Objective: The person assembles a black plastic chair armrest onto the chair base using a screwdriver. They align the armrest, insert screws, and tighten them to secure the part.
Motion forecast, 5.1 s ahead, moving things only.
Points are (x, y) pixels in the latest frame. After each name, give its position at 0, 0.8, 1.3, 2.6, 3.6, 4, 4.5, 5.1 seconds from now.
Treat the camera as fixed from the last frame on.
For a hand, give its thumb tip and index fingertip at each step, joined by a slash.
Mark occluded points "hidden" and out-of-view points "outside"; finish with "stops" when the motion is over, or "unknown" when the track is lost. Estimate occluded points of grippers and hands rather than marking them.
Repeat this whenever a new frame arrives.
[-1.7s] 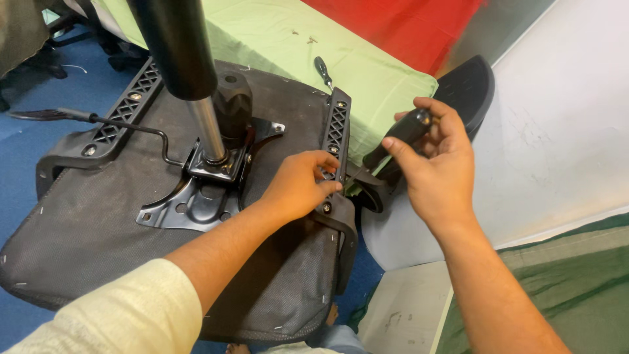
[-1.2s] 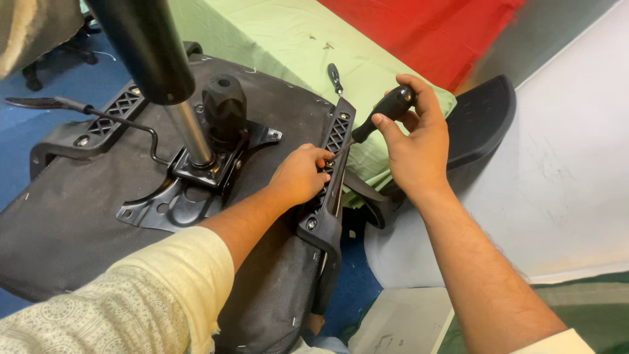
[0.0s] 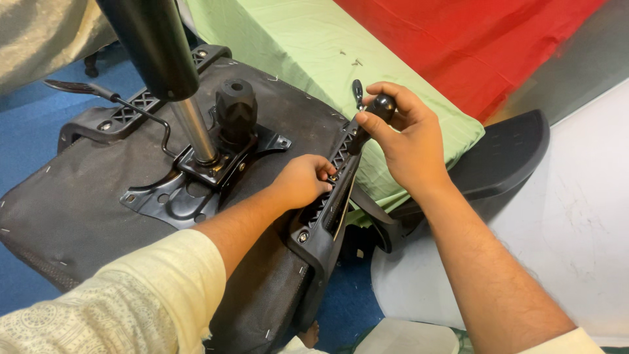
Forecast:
left hand: (329, 190)/(332, 176) (362, 149)/(368, 140) (366, 154)/(370, 141) (365, 154)/(375, 137) (361, 153)/(363, 140) (371, 154)/(366, 140) (368, 161)/(372, 143) (366, 153)/(373, 141)
right hand: (361, 118)/(368, 93) (368, 110)/(368, 89) (367, 112)/(386, 90) (371, 117)/(384, 91) (352, 110)/(360, 82) (358, 112)/(363, 85) (370, 112)/(382, 87) (377, 115)/(375, 82)

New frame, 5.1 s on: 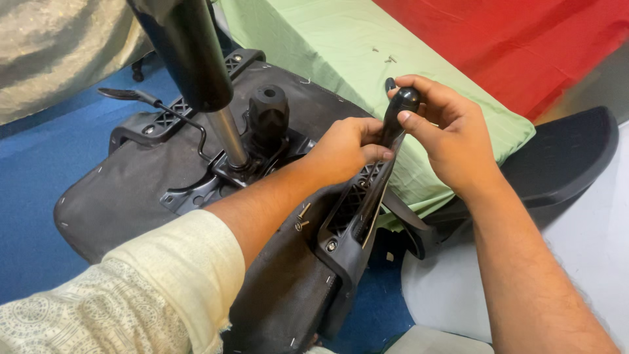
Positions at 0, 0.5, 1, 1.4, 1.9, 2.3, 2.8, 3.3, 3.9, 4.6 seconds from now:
left hand: (388, 156)/(396, 142) (388, 151)/(394, 142) (381, 145)/(395, 135) (380, 145)/(397, 136) (379, 149)/(396, 131) (383, 147)/(400, 125) (384, 145)/(402, 133) (382, 144)/(401, 134) (379, 148)/(394, 141) (390, 163)/(377, 144)
right hand: (399, 116)/(396, 80) (390, 119)/(398, 82) (382, 111)/(407, 91) (381, 109)/(409, 95) (382, 115)/(397, 83) (389, 115)/(407, 85) (386, 103)/(412, 84) (384, 103)/(412, 87) (382, 109)/(404, 90) (386, 111)/(395, 78)

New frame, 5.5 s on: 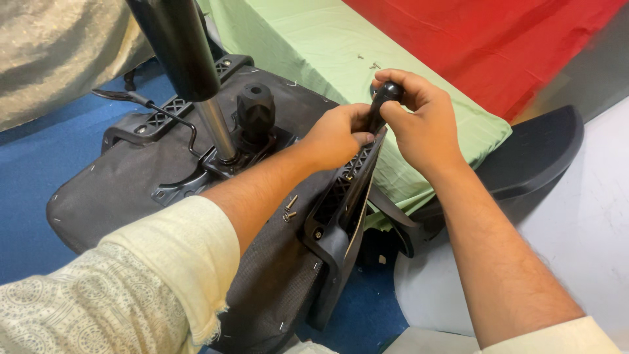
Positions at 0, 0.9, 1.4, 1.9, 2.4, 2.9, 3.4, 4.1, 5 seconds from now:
large black-handled screwdriver: (379, 111) (379, 116) (378, 114) (380, 119) (378, 118) (376, 130) (378, 115) (377, 115) (371, 123)
left hand: (379, 138)/(390, 116) (369, 147)/(365, 136) (372, 148)/(381, 130) (371, 153)/(375, 141) (374, 148)/(379, 126) (365, 167)/(370, 149) (337, 178)/(342, 167) (338, 184)/(340, 176) (335, 184)/(339, 176)
right hand: (384, 102)/(375, 73) (367, 104)/(372, 82) (372, 102)/(372, 80) (386, 108)/(381, 77) (378, 110)/(394, 72) (368, 123)/(374, 89) (367, 118)/(385, 79) (378, 114)/(390, 72) (359, 109)/(366, 97)

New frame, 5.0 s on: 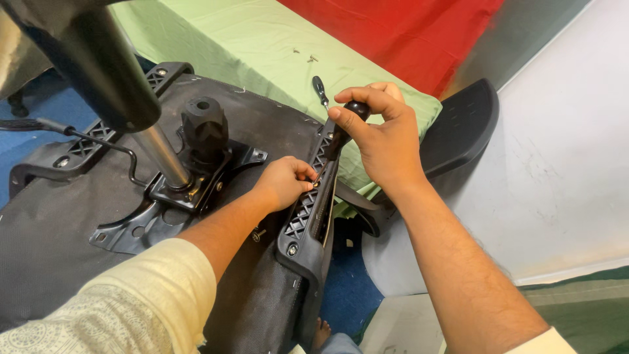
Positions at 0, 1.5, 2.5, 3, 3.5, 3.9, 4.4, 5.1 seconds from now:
large black-handled screwdriver: (345, 128) (354, 134) (351, 127) (349, 126) (349, 125) (344, 114) stops
left hand: (311, 188)/(313, 179) (257, 113)/(290, 110) (351, 162)/(341, 146) (348, 166)/(342, 146) (343, 163)/(343, 144) (339, 150)/(343, 125) (338, 140)/(350, 119) (345, 145)/(355, 126)
right hand: (331, 115)/(337, 102) (378, 96)/(350, 100) (357, 127)/(358, 76) (345, 120)/(342, 88) (339, 110)/(337, 87) (348, 104)/(340, 77) (351, 98)/(341, 73) (355, 103)/(344, 78)

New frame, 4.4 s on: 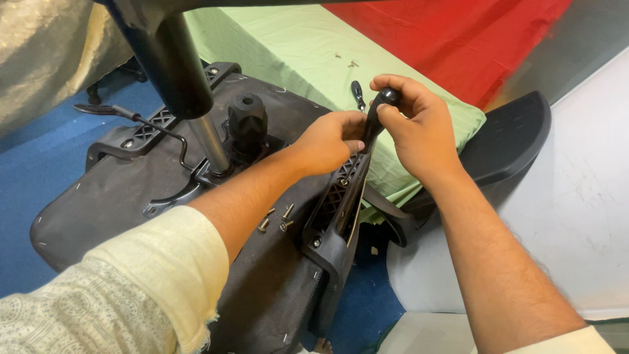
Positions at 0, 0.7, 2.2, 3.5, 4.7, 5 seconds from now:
left hand: (365, 145)/(378, 125) (372, 150)/(382, 132) (370, 163)/(360, 144) (368, 155)/(366, 131) (365, 161)/(361, 142) (369, 154)/(378, 138)
right hand: (381, 105)/(374, 81) (384, 110)/(376, 86) (363, 104)/(375, 67) (373, 111)/(382, 81) (370, 117)/(377, 83) (377, 117)/(370, 85)

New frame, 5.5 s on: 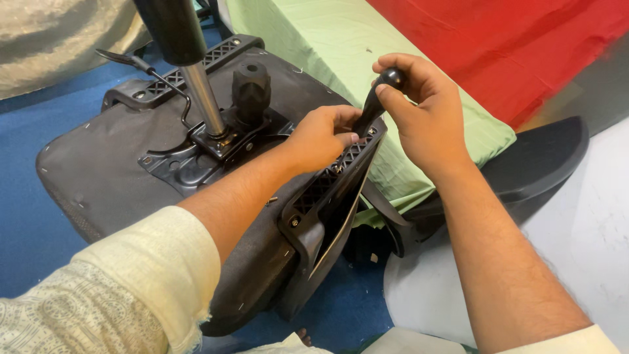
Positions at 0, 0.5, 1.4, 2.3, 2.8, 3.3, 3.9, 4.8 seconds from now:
large black-handled screwdriver: (375, 103) (366, 106) (375, 103) (361, 98) (361, 100) (362, 103) (368, 107) (364, 102)
left hand: (361, 138)/(372, 119) (361, 151)/(364, 126) (355, 144)/(367, 133) (339, 165)/(341, 153) (344, 175)/(340, 169) (338, 175)/(339, 172) (341, 180)/(336, 169) (337, 170)/(342, 167)
right hand: (378, 87)/(378, 60) (368, 102)/(376, 55) (369, 89)/(376, 57) (355, 93)/(363, 57) (342, 88)/(350, 55) (349, 88)/(354, 65) (358, 94)/(361, 65) (350, 93)/(359, 58)

